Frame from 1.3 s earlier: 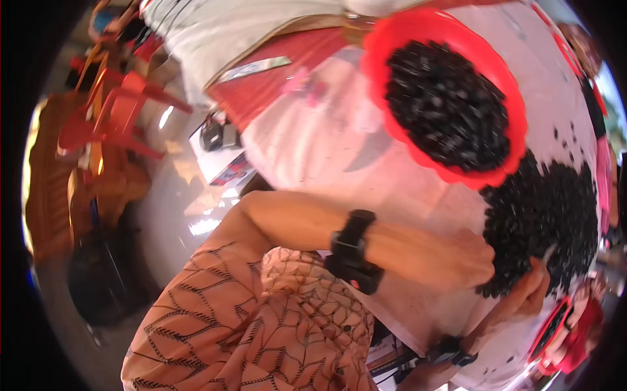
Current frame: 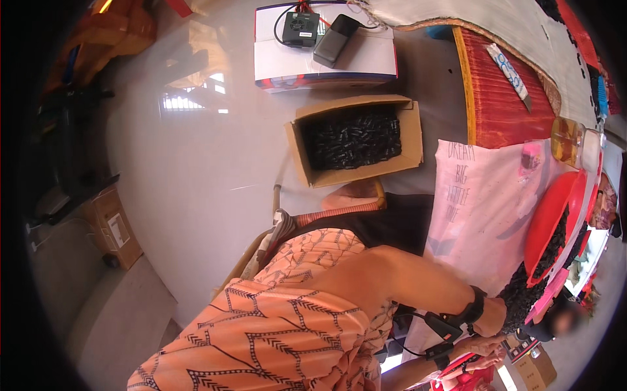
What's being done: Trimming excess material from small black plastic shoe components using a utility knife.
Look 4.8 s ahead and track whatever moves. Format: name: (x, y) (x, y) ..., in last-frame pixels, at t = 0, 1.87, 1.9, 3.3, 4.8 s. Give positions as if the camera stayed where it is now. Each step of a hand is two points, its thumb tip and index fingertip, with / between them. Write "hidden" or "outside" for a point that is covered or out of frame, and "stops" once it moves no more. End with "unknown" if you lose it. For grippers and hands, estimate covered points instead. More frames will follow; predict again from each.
utility knife: hidden (523, 331) (521, 329) (512, 320) hidden
small black plastic component: hidden (507, 321) (508, 320) (515, 311) (522, 305)
left hand: (473, 320)/(471, 314) (511, 322)/(509, 319) (511, 320)/(509, 318) (511, 311)/(517, 310) (526, 302)/(525, 302)
right hand: (511, 314)/(509, 307) (523, 332)/(517, 328) (521, 330)/(516, 327) (512, 318)/(511, 320) unknown

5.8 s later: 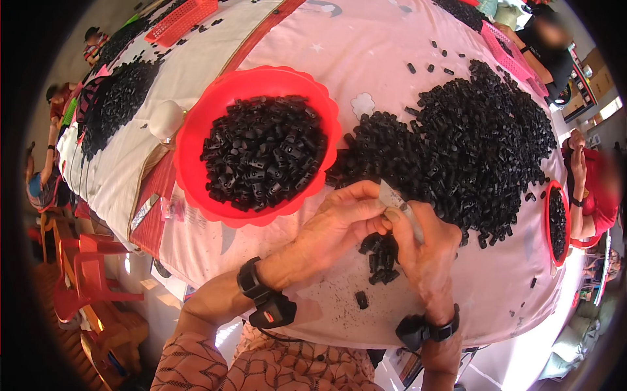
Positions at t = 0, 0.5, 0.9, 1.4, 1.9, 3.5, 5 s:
utility knife: (401, 208) (422, 198) (428, 194) (430, 194) (430, 193) (426, 205) (402, 229)
small black plastic component: (386, 212) (400, 210) (317, 138) hidden hidden hidden hidden
small black plastic component: hidden hidden hidden hidden (393, 203) (384, 186) (388, 193)
left hand: (376, 200)/(392, 193) (386, 206)/(398, 199) (318, 152)/(325, 125) (374, 218)/(392, 206) (386, 215)/(400, 191) (373, 186)/(390, 168) (374, 188)/(396, 176)
right hand: (392, 214)/(405, 218) (418, 197)/(423, 203) (422, 194)/(427, 200) (423, 194)/(428, 202) (422, 195)/(430, 201) (414, 210)/(424, 208) (386, 236)/(403, 226)

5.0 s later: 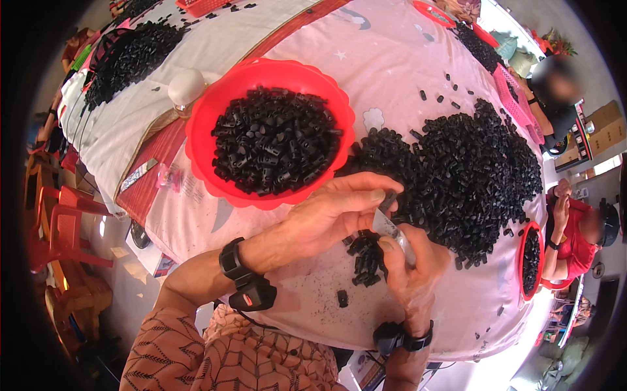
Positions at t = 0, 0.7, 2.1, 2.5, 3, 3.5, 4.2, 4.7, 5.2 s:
utility knife: (394, 235) (397, 230) (422, 213) (418, 215) (405, 222) (391, 225) (391, 226) (415, 222) (416, 220)
small black plastic component: (388, 200) (387, 199) (389, 214) (396, 216) (382, 200) (387, 201) (389, 208) (394, 208) (389, 215)
left hand: (377, 194)/(397, 188) (376, 192)/(395, 186) (382, 204)/(398, 199) (384, 217)/(393, 210) (372, 196)/(392, 185) (372, 196)/(390, 189) (375, 207)/(391, 199) (378, 204)/(393, 197) (381, 218)/(393, 204)
right hand: (378, 239)/(395, 232) (384, 236)/(401, 230) (415, 215)/(421, 218) (410, 217)/(418, 221) (393, 227)/(408, 226) (380, 231)/(396, 225) (379, 229)/(392, 229) (404, 225)/(412, 223) (407, 225)/(416, 221)

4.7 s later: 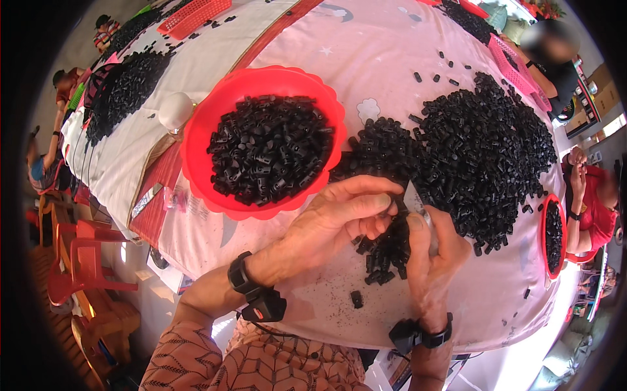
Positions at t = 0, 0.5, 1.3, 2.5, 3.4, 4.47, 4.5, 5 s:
utility knife: (420, 212) (421, 210) (426, 213) (430, 206) (426, 205) (398, 222) stops
small black plastic component: (397, 200) (393, 208) (406, 222) hidden hidden hidden hidden hidden
left hand: (378, 198)/(395, 188) (384, 213)/(396, 196) (401, 227)/(411, 218) (382, 211)/(397, 181) (384, 210)/(396, 192) (373, 193)/(391, 181) stops
right hand: (409, 218)/(418, 214) (412, 217)/(422, 211) (419, 218)/(427, 212) (420, 208)/(433, 209) (416, 209)/(428, 208) (385, 230)/(403, 219) stops

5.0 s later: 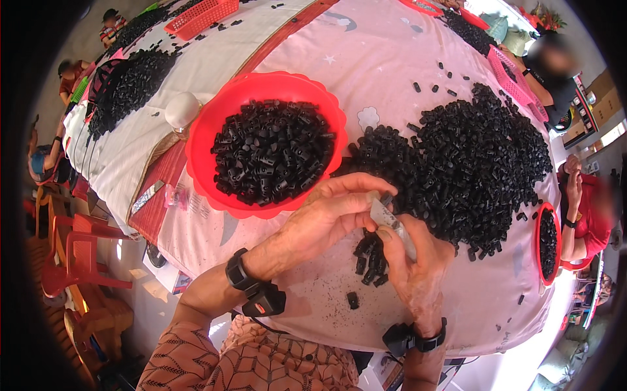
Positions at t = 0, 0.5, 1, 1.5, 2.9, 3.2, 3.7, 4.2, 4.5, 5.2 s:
utility knife: (394, 225) (391, 224) (411, 219) (392, 227) (405, 221) (416, 214) (413, 214) (418, 216) (420, 212) (415, 212)
small black plastic component: (386, 199) (385, 201) (388, 207) (382, 197) (383, 210) (393, 207) (382, 210) (402, 234) hidden hidden
left hand: (370, 198)/(389, 189) (373, 199)/(391, 189) (375, 198)/(389, 193) (367, 198)/(387, 188) (375, 201)/(392, 195) (378, 203)/(388, 193) (378, 216)/(389, 202) (395, 234)/(399, 228) (301, 130)/(298, 115) (357, 218)/(369, 196)
right hand: (380, 231)/(398, 223) (380, 231)/(395, 223) (400, 222)/(411, 216) (378, 234)/(394, 224) (392, 224)/(404, 217) (406, 216)/(416, 214) (403, 218)/(414, 214) (413, 218)/(421, 214) (412, 215)/(422, 212) (406, 214)/(417, 214)

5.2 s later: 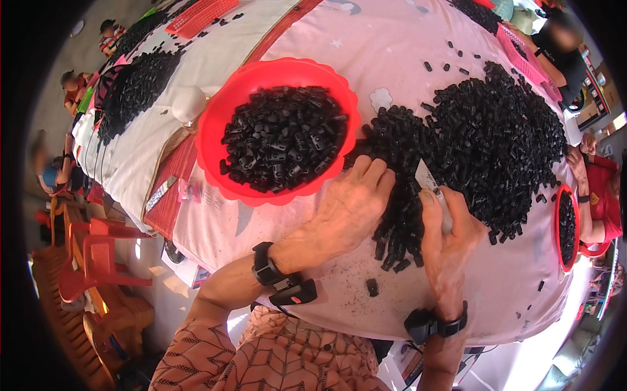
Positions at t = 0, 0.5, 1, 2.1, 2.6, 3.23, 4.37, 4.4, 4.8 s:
utility knife: (434, 193) (430, 193) (440, 192) (427, 199) (413, 208) (409, 209) (401, 204) (402, 204) (408, 200)
small black plastic component: hidden hidden (403, 183) (393, 176) (401, 179) (401, 181) (402, 186) (403, 186) (396, 199)
left hand: (375, 201)/(386, 178) (371, 196)/(381, 183) (397, 188)/(409, 168) (387, 172)/(402, 159) (388, 177)/(409, 165) (386, 179)/(404, 168) (388, 190)/(403, 177) (388, 190)/(403, 177) (390, 198)/(404, 180)
right hand: (425, 195)/(436, 195) (420, 197)/(437, 194) (431, 194)/(442, 193) (417, 204)/(429, 199) (399, 216)/(417, 206) (397, 216)/(413, 207) (389, 213)/(408, 214) (389, 213)/(408, 215) (396, 207)/(413, 214)

